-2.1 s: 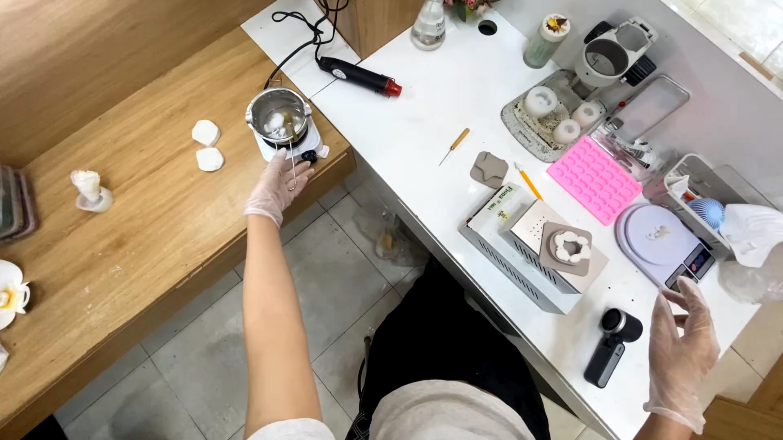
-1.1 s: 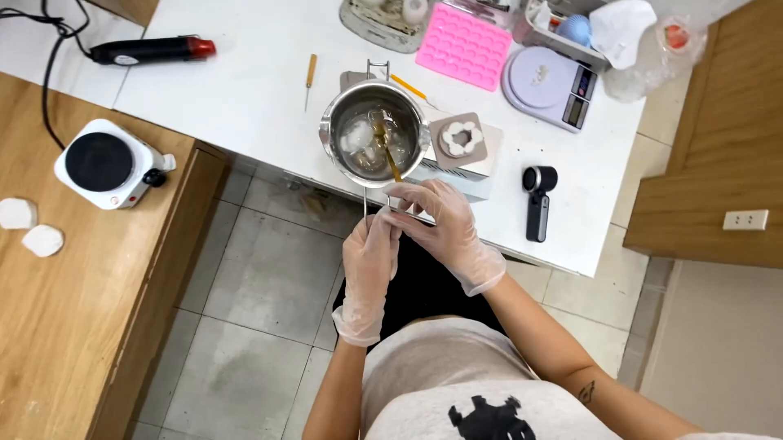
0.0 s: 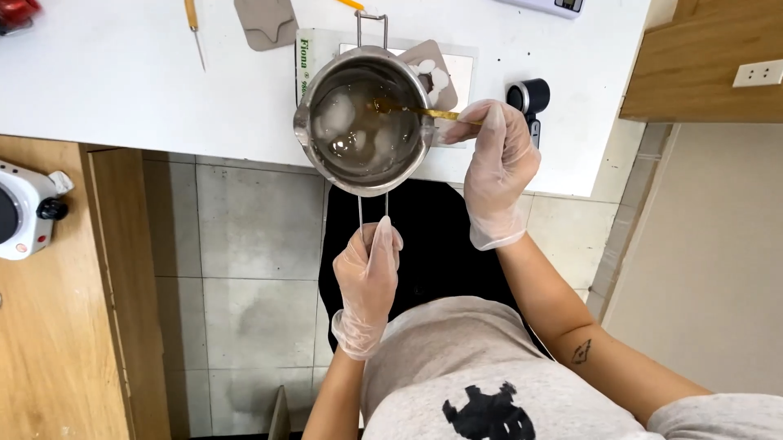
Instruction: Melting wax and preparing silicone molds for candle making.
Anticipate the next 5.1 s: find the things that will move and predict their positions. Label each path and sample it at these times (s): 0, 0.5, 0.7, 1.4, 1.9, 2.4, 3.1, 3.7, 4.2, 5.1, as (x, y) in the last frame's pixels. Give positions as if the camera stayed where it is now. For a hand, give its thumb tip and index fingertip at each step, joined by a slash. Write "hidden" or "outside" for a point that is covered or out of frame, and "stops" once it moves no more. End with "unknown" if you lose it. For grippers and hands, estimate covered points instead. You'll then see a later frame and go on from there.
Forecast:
steel melting pot with wire handle: (365, 121) (356, 122) (346, 120) (324, 121) (326, 120) (327, 121) (327, 120) (327, 119) (339, 119) (347, 119)
small gold spoon: (423, 111) (425, 112) (458, 101) (467, 91) (464, 94) (469, 86) (466, 89) (467, 90) (443, 112) (420, 108)
left hand: (385, 223)/(396, 243) (383, 225)/(393, 240) (376, 220)/(386, 237) (359, 217)/(370, 234) (359, 217)/(372, 232) (360, 216)/(372, 234) (361, 216)/(373, 234) (361, 215)/(373, 233) (368, 215)/(379, 236) (372, 218)/(383, 237)
right hand: (495, 115)/(472, 116) (518, 106)/(486, 114) (555, 99)/(518, 110) (543, 95)/(519, 95) (539, 102)/(516, 101) (547, 97)/(523, 94) (540, 104)/(520, 100) (538, 106)/(520, 100) (532, 119)/(509, 118) (496, 100)/(470, 105)

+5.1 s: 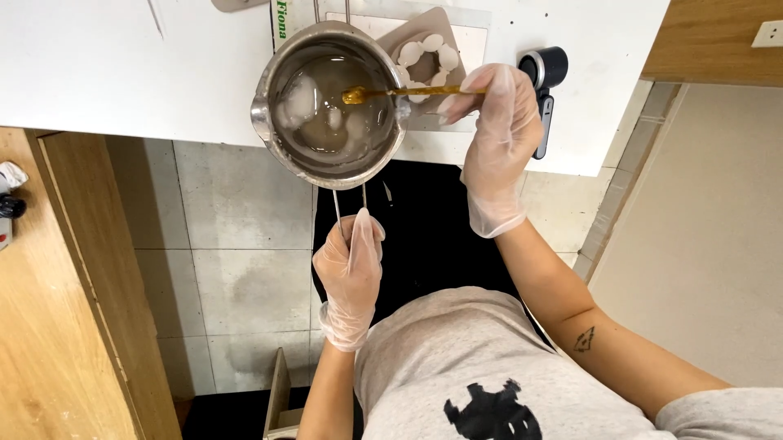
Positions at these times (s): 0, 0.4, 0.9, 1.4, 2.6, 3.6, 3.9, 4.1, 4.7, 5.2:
steel melting pot with wire handle: (332, 104) (315, 104) (316, 103) (317, 104) (347, 102) (338, 105) stops
small gold spoon: (416, 92) (475, 84) (472, 83) (470, 86) (427, 98) (453, 107) (491, 95) stops
right hand: (506, 81)/(474, 87) (568, 83)/(536, 83) (556, 86)/(526, 86) (556, 97)/(532, 94) (512, 98)/(485, 98) (549, 100)/(515, 103) (581, 96)/(545, 102) (578, 99)/(548, 101) (564, 111)/(542, 106) (569, 111)/(547, 106)

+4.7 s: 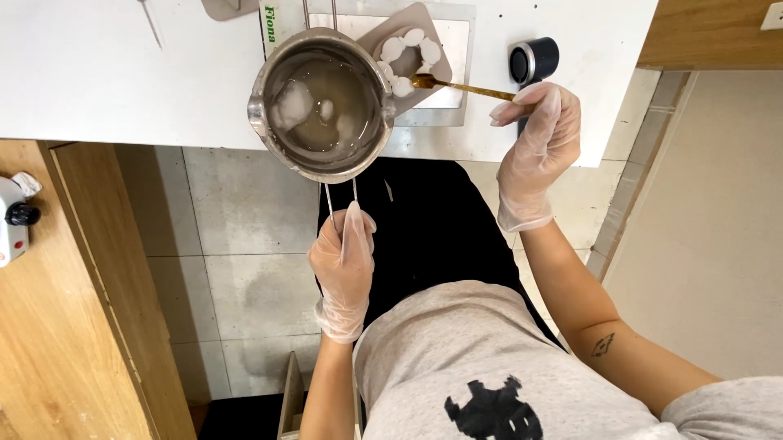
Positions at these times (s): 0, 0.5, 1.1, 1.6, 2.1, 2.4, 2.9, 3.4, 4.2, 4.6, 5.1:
steel melting pot with wire handle: (321, 105) (323, 105) (337, 106) (349, 107) (347, 106) (341, 108) (338, 108) (337, 107) (338, 108) (338, 107) (348, 106)
small gold spoon: (471, 88) (473, 87) (435, 100) (422, 106) (431, 103) (476, 76) (484, 69) (479, 70) (478, 73) (483, 66) (425, 109)
left hand: (353, 208)/(368, 228) (356, 209)/(369, 230) (365, 212)/(377, 232) (372, 214)/(381, 230) (373, 213)/(381, 228) (368, 212)/(378, 230) (364, 212)/(375, 229) (363, 212)/(375, 231) (365, 212)/(374, 228) stops
right hand: (552, 102)/(530, 98) (556, 102)/(535, 98) (529, 98)/(501, 103) (502, 97)/(476, 103) (520, 93)/(491, 100) (571, 79)/(539, 80) (570, 77)/(542, 78) (563, 84)/(540, 82) (552, 92)/(529, 89) (563, 93)/(543, 86) (501, 105)/(480, 109)

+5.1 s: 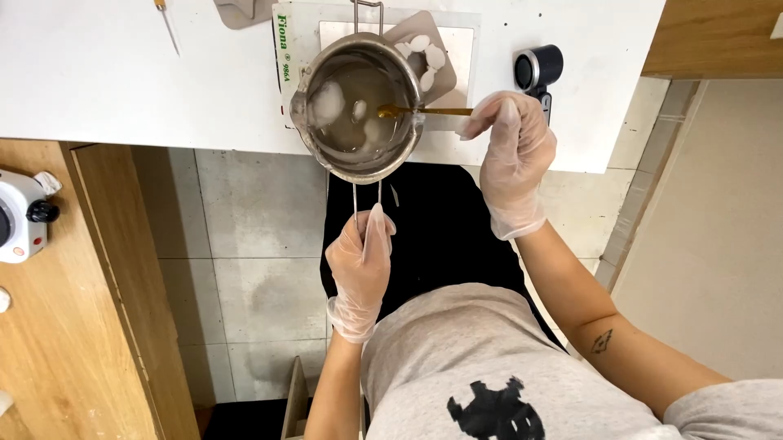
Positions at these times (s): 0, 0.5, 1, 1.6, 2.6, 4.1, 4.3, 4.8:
steel melting pot with wire handle: (358, 108) (359, 107) (356, 108) (354, 109) (356, 108) (359, 109) (353, 112) (321, 119)
small gold spoon: (434, 111) (445, 104) (496, 70) (485, 73) (478, 89) (476, 76) (494, 51) (490, 44)
left hand: (378, 213)/(388, 228) (379, 213)/(388, 228) (377, 212)/(385, 226) (376, 212)/(386, 228) (377, 212)/(386, 227) (377, 212)/(385, 228) (373, 216)/(383, 232) (354, 224)/(367, 238)
right hand: (509, 108)/(488, 111) (533, 94)/(503, 100) (583, 81)/(554, 80) (561, 90)/(541, 89) (576, 98)/(548, 97) (571, 64)/(536, 71) (583, 49)/(550, 53) (572, 47)/(543, 50)

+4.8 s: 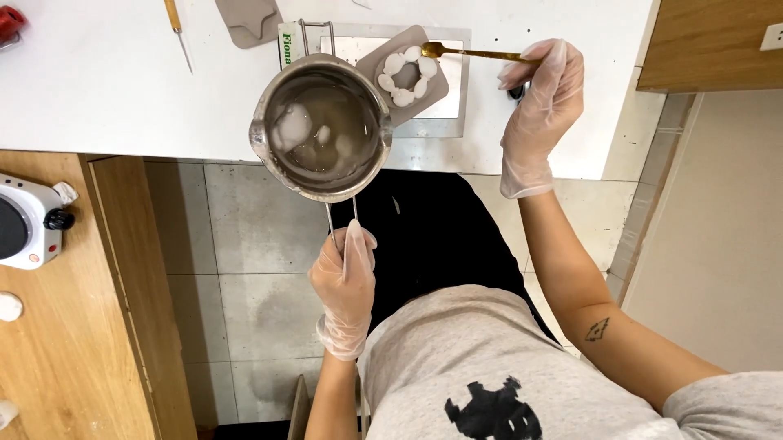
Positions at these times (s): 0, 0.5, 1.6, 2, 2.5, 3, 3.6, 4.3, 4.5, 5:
steel melting pot with wire handle: (322, 127) (333, 125) (342, 127) (342, 129) (355, 128) (379, 131) (384, 129) (311, 137) (314, 137) (322, 135)
small gold spoon: (481, 54) (469, 57) (466, 58) (468, 55) (448, 86) (424, 112) (432, 107) (470, 54) (466, 57) (461, 58)
left hand: (354, 226)/(366, 240) (361, 225)/(374, 238) (368, 224)/(379, 243) (366, 225)/(378, 242) (375, 226)/(386, 242) (389, 232)/(395, 249) (393, 230)/(399, 245) (348, 232)/(362, 248) stops
right hand: (557, 56)/(531, 59) (540, 61)/(517, 65) (530, 62)/(510, 66) (541, 58)/(518, 62) (551, 66)/(514, 77) (497, 95)/(473, 105) (515, 83)/(486, 96) (563, 42)/(529, 50) (548, 50)/(517, 55) (534, 56)/(508, 60)

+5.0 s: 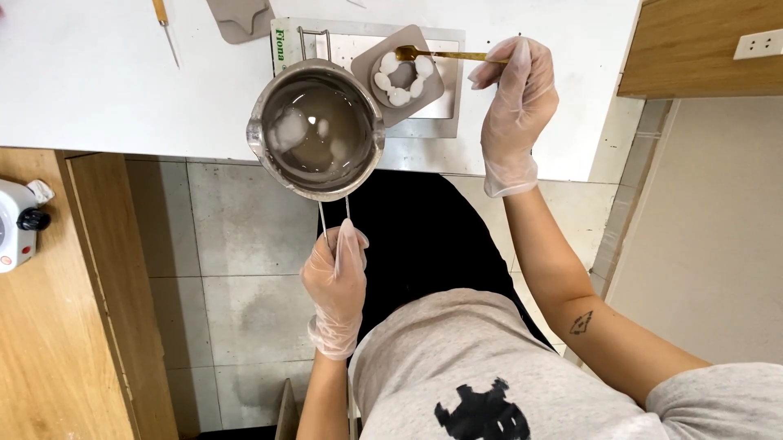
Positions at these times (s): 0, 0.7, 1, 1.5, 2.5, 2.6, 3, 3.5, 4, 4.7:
steel melting pot with wire handle: (316, 130) (318, 131) (316, 131) (313, 133) (296, 155) (300, 159) (327, 153) (328, 141) (301, 135) (286, 129)
small gold spoon: (453, 55) (453, 50) (450, 50) (452, 52) (357, 166) (361, 165) (373, 160) (394, 143) (441, 121) (450, 99)
left hand: (347, 225)/(360, 242) (348, 226)/(361, 242) (347, 226)/(361, 244) (347, 228)/(359, 244) (336, 244)/(353, 260) (338, 246)/(355, 262) (358, 247)/(369, 263) (360, 236)/(368, 250) (346, 222)/(356, 237) (338, 217)/(354, 234)
right hand: (523, 53)/(498, 57) (525, 50)/(500, 53) (522, 51)/(497, 54) (526, 54)/(502, 53) (427, 150)/(405, 156) (425, 152)/(404, 159) (431, 160)/(417, 160) (468, 141)/(448, 142) (533, 123)/(509, 124) (527, 108)/(510, 106)

